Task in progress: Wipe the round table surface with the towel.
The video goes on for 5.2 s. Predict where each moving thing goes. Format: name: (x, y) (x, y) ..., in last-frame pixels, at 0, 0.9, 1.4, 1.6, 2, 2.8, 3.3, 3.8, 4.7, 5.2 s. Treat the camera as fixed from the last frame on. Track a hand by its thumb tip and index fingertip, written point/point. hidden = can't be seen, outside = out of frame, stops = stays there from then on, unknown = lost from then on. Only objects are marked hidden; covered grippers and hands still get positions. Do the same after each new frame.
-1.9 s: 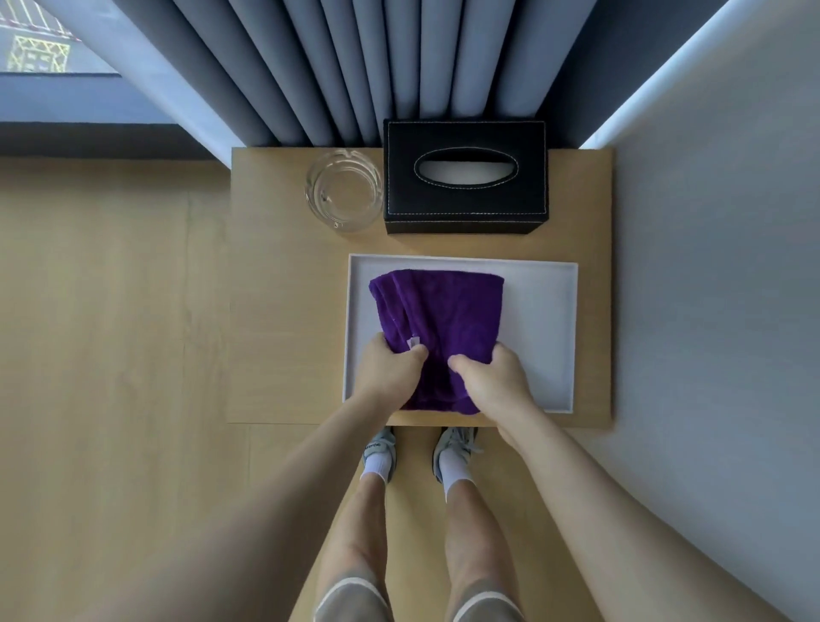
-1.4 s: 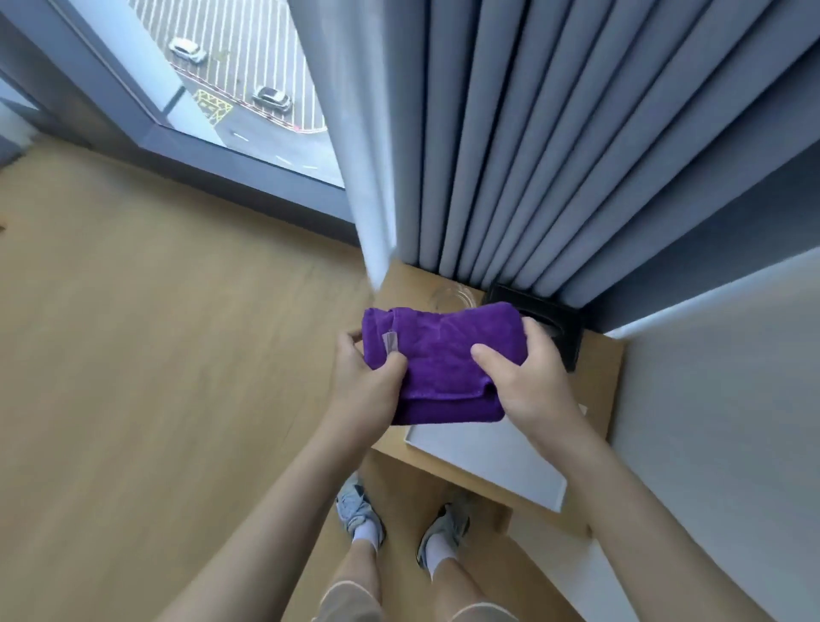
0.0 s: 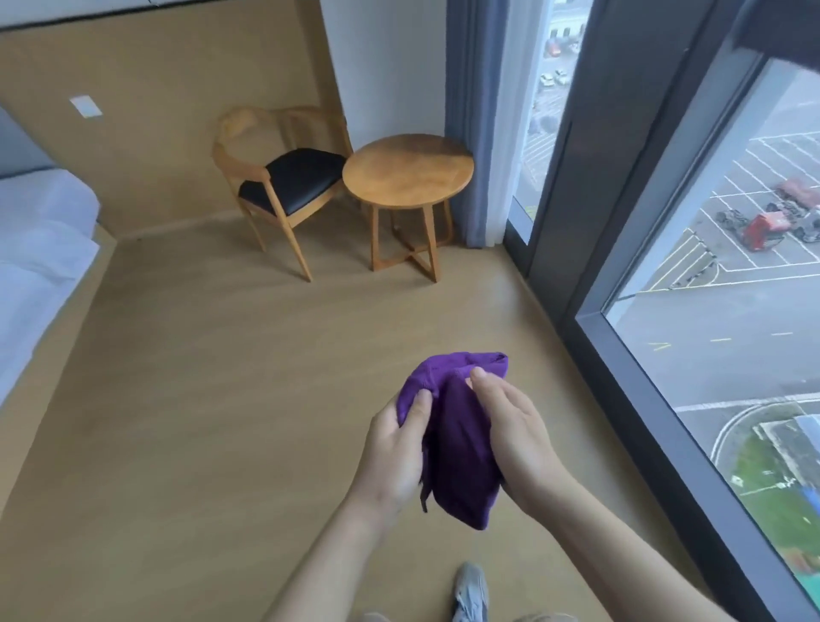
purple towel: (456, 430) (421, 210) (459, 130) (446, 130) (427, 126) (435, 145) (439, 170) (441, 182) (448, 174) (451, 175)
left hand: (429, 390)/(458, 397) (394, 189)/(406, 183) (419, 124)/(425, 119) (409, 131)/(415, 124) (399, 121)/(404, 122) (410, 152)/(413, 152) (415, 177)/(412, 173) stops
right hand: (475, 370)/(462, 407) (445, 179)/(453, 195) (491, 122)/(499, 112) (479, 127)/(478, 115) (454, 116)/(451, 114) (449, 130)/(450, 131) (437, 171)/(440, 166) (435, 193)/(422, 184) (438, 172)/(435, 160) (446, 174)/(442, 161)

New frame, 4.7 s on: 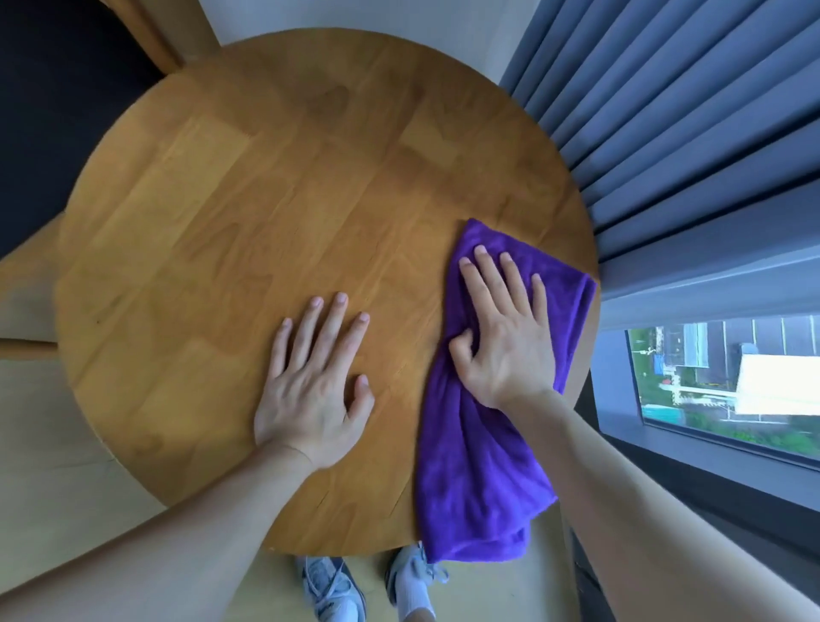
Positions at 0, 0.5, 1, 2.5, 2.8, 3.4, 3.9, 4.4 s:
purple towel: (500, 395) (507, 391) (445, 423) (484, 421) (470, 430) (476, 422) (493, 403) (489, 393)
left hand: (358, 375)/(357, 310) (356, 376)/(357, 309) (351, 380)/(351, 310) (354, 386)/(354, 313) (395, 351)/(422, 302) (401, 342)/(438, 288) (399, 337)/(435, 284) (395, 337)/(435, 284)
right hand: (465, 336)/(469, 262) (492, 344)/(490, 273) (436, 393)/(401, 329) (495, 344)/(537, 293) (482, 352)/(537, 312) (499, 347)/(558, 311) (520, 327)/(559, 280) (531, 330)/(522, 273)

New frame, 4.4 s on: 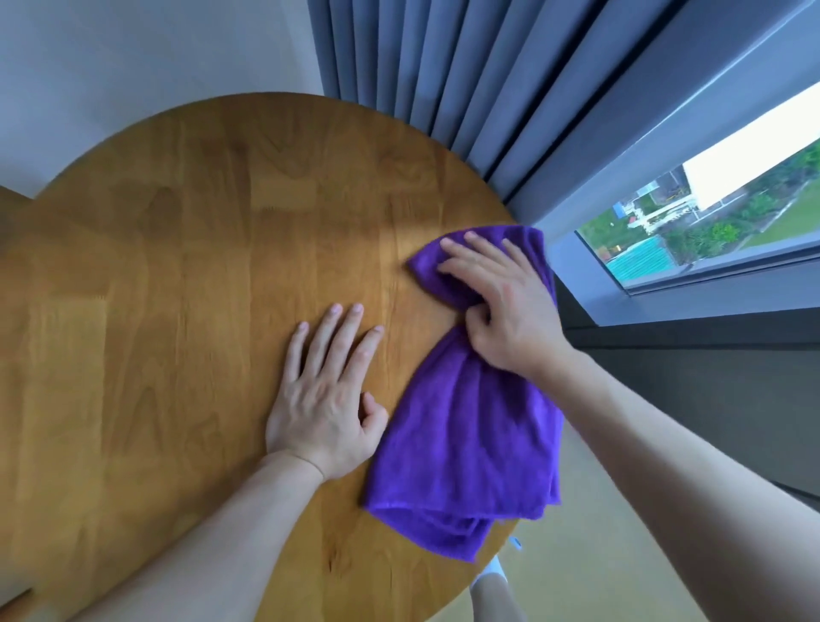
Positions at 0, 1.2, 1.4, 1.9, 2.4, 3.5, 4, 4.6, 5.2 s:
purple towel: (479, 395) (469, 431) (460, 380) (484, 401) (464, 450) (445, 427) (457, 337) (456, 335) (457, 403)
right hand: (482, 315)/(444, 265) (477, 345)/(447, 302) (457, 298)/(444, 240) (493, 316)/(473, 254) (450, 389)/(438, 312) (416, 368)/(408, 290) (423, 262)/(442, 189) (437, 249)/(422, 186) (441, 323)/(411, 270)

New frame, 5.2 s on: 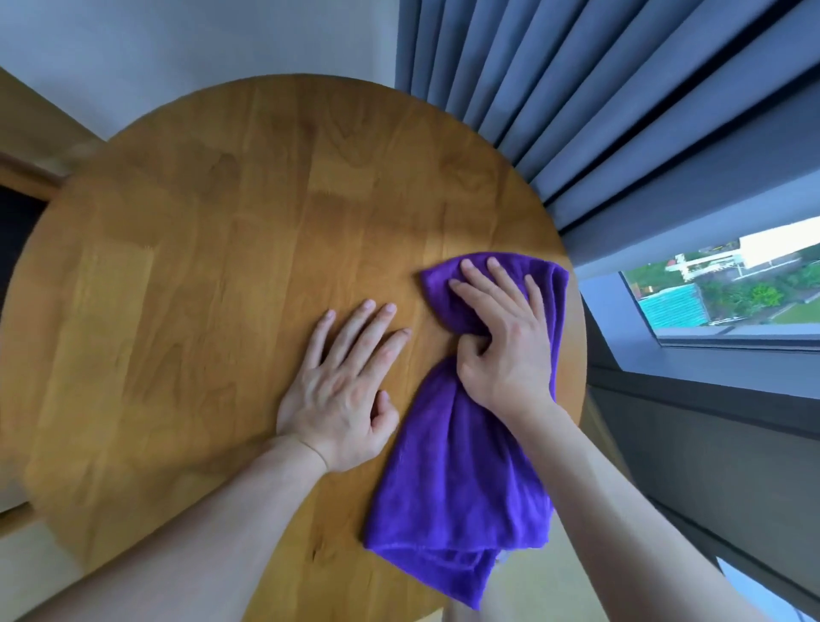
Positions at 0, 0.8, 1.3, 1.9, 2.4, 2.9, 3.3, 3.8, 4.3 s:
purple towel: (474, 423) (476, 393) (492, 383) (501, 353) (489, 403) (475, 410) (482, 379) (498, 379) (482, 394)
left hand: (381, 395)/(400, 328) (362, 375)/(336, 294) (362, 376)/(336, 295) (360, 374)/(333, 294) (359, 373)/(335, 293) (357, 373)/(335, 294) (357, 374)/(336, 294) (354, 302)/(352, 216) (345, 283)/(352, 213)
right hand: (473, 340)/(454, 282) (457, 315)/(425, 259) (481, 314)/(450, 255) (500, 271)/(467, 226) (493, 332)/(448, 293) (459, 353)/(413, 312) (447, 303)/(436, 241) (458, 293)/(463, 225) (451, 318)/(455, 242)

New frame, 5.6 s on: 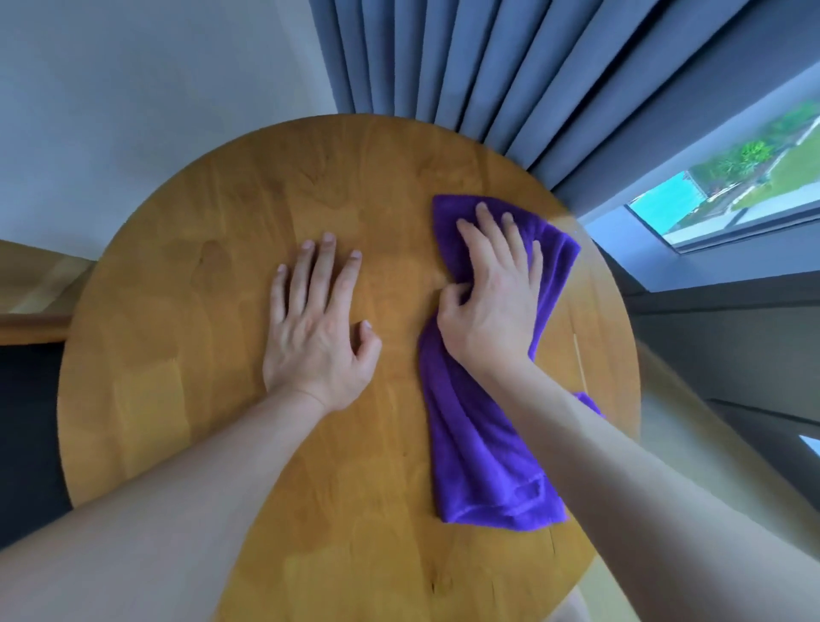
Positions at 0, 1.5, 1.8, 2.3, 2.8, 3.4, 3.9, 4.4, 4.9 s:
purple towel: (497, 369) (477, 428) (477, 343) (478, 377) (486, 361) (493, 378) (465, 367) (449, 314) (448, 279)
right hand: (463, 291)/(462, 224) (466, 356)/(426, 309) (462, 249)/(465, 182) (449, 280)/(443, 207) (480, 274)/(466, 208) (472, 309)/(437, 235) (427, 295)/(397, 242) (398, 233)/(361, 194) (402, 184)/(380, 134)

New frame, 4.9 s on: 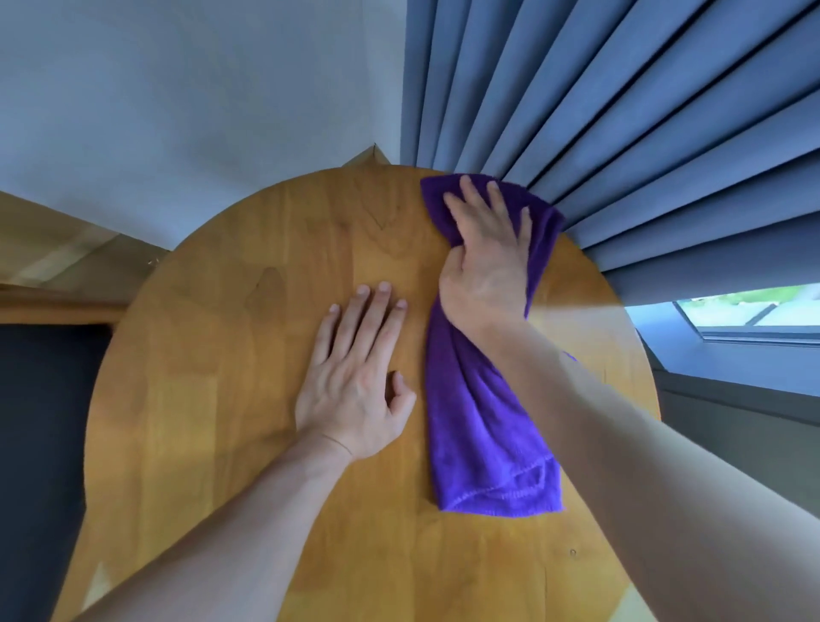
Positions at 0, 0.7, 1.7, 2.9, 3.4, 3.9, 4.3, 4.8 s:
purple towel: (492, 349) (474, 345) (490, 381) (486, 356) (465, 351) (426, 321) (422, 322) (452, 360)
left hand: (393, 378)/(393, 300) (392, 378)/(392, 300) (396, 377)/(395, 301) (392, 374)/(388, 298) (356, 363)/(311, 304) (356, 365)/(312, 306) (355, 364)/(308, 305) (328, 365)/(265, 331)
right hand: (468, 250)/(453, 194) (429, 253)/(402, 195) (463, 297)/(426, 254) (452, 279)/(412, 244) (420, 302)/(374, 268) (361, 256)/(321, 239) (351, 251)/(306, 220) (386, 297)/(340, 281)

